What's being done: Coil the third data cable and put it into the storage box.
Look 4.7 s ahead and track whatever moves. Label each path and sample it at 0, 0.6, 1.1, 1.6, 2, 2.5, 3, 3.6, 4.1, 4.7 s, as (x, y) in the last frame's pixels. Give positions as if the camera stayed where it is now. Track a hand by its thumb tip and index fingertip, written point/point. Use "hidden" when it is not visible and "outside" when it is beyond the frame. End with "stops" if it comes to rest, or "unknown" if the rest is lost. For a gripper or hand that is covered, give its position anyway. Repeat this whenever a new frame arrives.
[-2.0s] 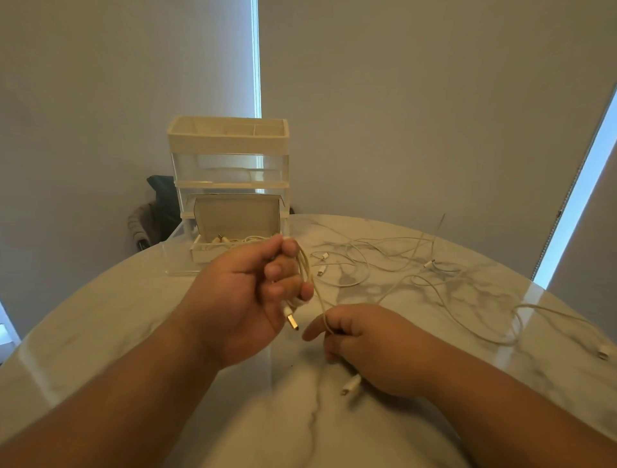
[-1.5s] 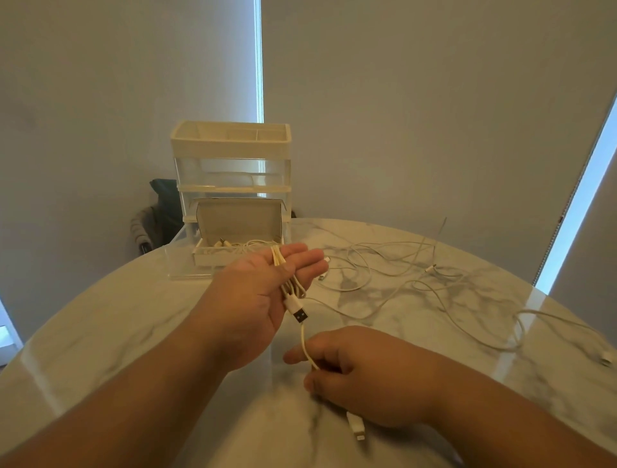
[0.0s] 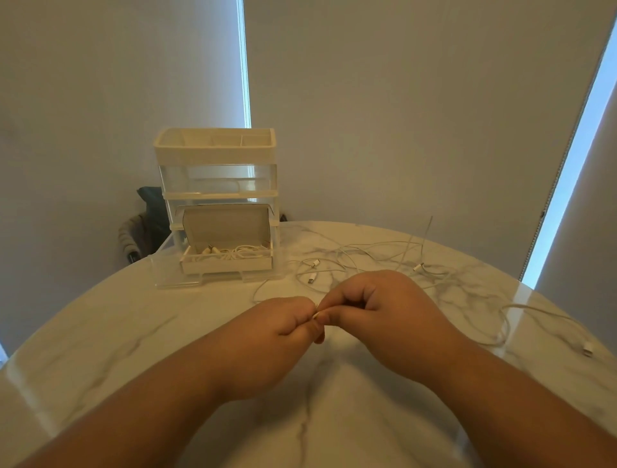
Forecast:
white USB data cable: (315, 316) (320, 300) (305, 312) (310, 301) (309, 295) (316, 300) (303, 301) (304, 317) (290, 309) (291, 298)
left hand: (325, 313)/(324, 338) (310, 292)/(307, 340) (298, 281)/(290, 317) (310, 283)/(308, 314) (303, 271)/(323, 305) (305, 271)/(314, 305) (293, 270)/(304, 302) (310, 289)/(311, 316) (320, 290)/(302, 300) (277, 250)/(297, 285)
right hand: (320, 312)/(313, 324) (327, 291)/(316, 291) (323, 300)/(287, 296) (307, 308)/(293, 315) (315, 303)/(298, 312) (301, 315)/(307, 282) (317, 289)/(312, 295) (331, 275)/(323, 289) (289, 311)/(287, 315) (281, 335)/(281, 299)

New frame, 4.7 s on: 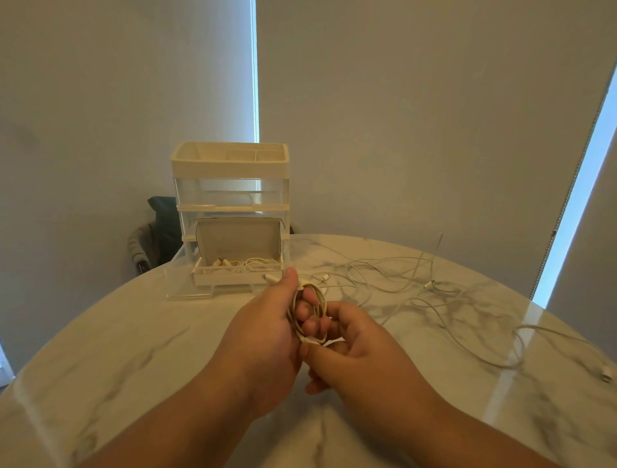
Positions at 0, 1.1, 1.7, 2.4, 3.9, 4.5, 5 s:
white USB data cable: (308, 315) (302, 312) (318, 321) (319, 326) (319, 311) (319, 330) (315, 318)
left hand: (295, 266)/(314, 302) (285, 277)/(306, 297) (301, 276)/(319, 302) (300, 278)/(314, 307) (293, 285)/(310, 285) (317, 310)/(324, 308) (305, 294)/(318, 301)
right hand: (299, 353)/(298, 316) (302, 347)/(316, 346) (327, 308)/(308, 309) (329, 312)/(310, 302) (325, 319)/(317, 335) (323, 337)/(335, 349) (337, 322)/(316, 325)

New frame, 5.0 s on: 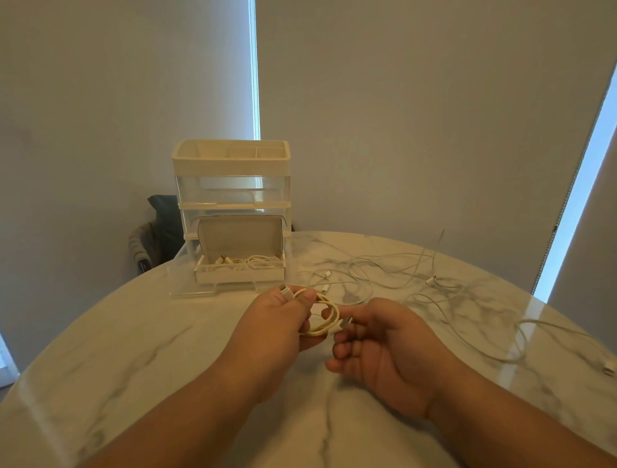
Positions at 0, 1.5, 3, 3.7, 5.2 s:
white USB data cable: (319, 315) (331, 324) (324, 302) (321, 304) (330, 329)
left hand: (309, 290)/(322, 297) (327, 299)/(342, 314) (294, 278)/(312, 285) (300, 283)/(313, 301) (324, 300)/(315, 306)
right hand: (341, 318)/(321, 321) (319, 334)/(318, 330) (353, 299)/(347, 301) (339, 324)/(340, 303) (346, 324)/(341, 330)

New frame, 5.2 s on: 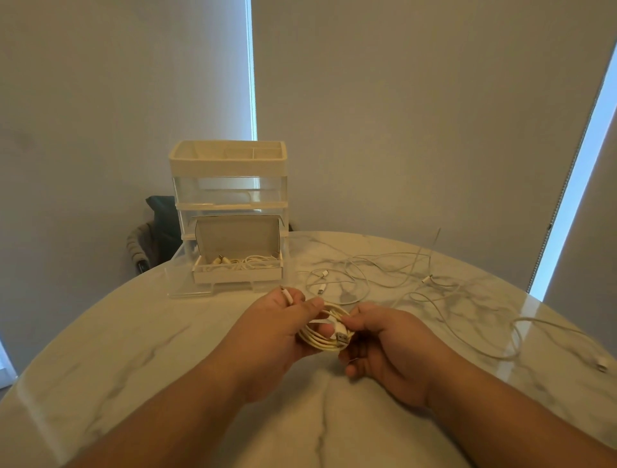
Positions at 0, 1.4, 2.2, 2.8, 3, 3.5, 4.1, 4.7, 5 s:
left hand: (320, 299)/(311, 305) (299, 283)/(310, 287) (318, 318)/(315, 346) (316, 321)/(322, 332) (310, 316)/(315, 326) (313, 323)/(317, 307) (316, 323)/(313, 304) (325, 334)/(313, 308) (327, 334)/(310, 308)
right hand: (341, 323)/(337, 329) (341, 325)/(327, 311) (340, 313)/(333, 306) (335, 331)/(331, 305) (335, 327)/(327, 306) (340, 312)/(335, 296) (329, 338)/(319, 324) (333, 321)/(336, 301) (329, 320)/(327, 304)

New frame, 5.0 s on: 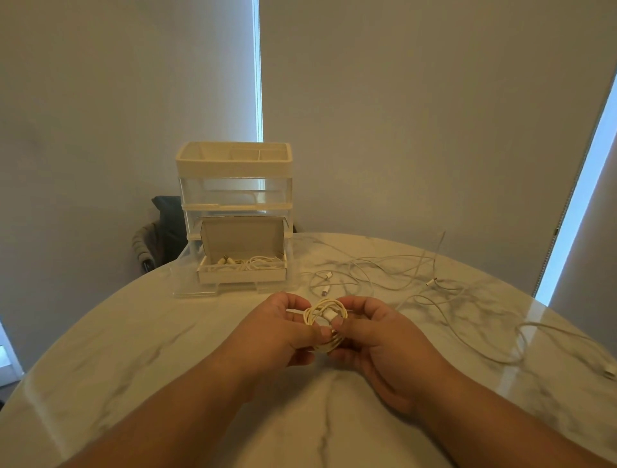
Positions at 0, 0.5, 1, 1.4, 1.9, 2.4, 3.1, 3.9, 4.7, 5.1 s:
white USB data cable: (326, 321) (326, 320) (326, 309) (332, 319) (324, 326) (332, 333) (325, 332) (328, 328) (322, 318) (321, 314)
left hand: (330, 336)/(314, 309) (333, 341)/(315, 311) (326, 323)/(328, 312) (331, 315)/(323, 317) (318, 317)/(323, 314) (334, 327)/(334, 318) (325, 330)/(325, 315) (327, 323)/(324, 313) (320, 313)/(317, 303) (315, 310)/(317, 303)
right hand: (332, 321)/(331, 306) (330, 325)/(331, 305) (329, 318)/(340, 289) (341, 322)/(328, 306) (335, 325)/(330, 306) (345, 334)/(337, 317) (332, 342)/(318, 327) (345, 321)/(348, 301) (338, 309)/(338, 299) (333, 311)/(325, 315)

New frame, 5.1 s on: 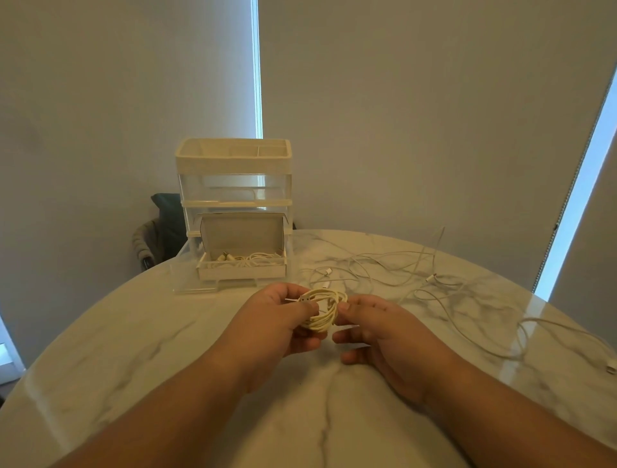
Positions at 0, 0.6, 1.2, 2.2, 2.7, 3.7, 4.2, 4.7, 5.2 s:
white USB data cable: (321, 309) (329, 315) (335, 326) (318, 315) (327, 322) (333, 324) (333, 322) (324, 323) (327, 319)
left hand: (315, 305)/(317, 298) (314, 313)/(321, 306) (318, 318)/(325, 312) (291, 281)/(331, 307) (322, 322)/(339, 314) (322, 324)/(327, 312) (325, 319)/(323, 312) (308, 306)/(311, 301) (321, 307)/(325, 304)
right hand: (333, 306)/(325, 310) (343, 308)/(336, 304) (338, 312)/(335, 307) (347, 279)/(334, 282) (334, 311)/(327, 301) (338, 327)/(324, 331) (335, 313)/(325, 299) (321, 325)/(319, 310) (324, 321)/(326, 297)

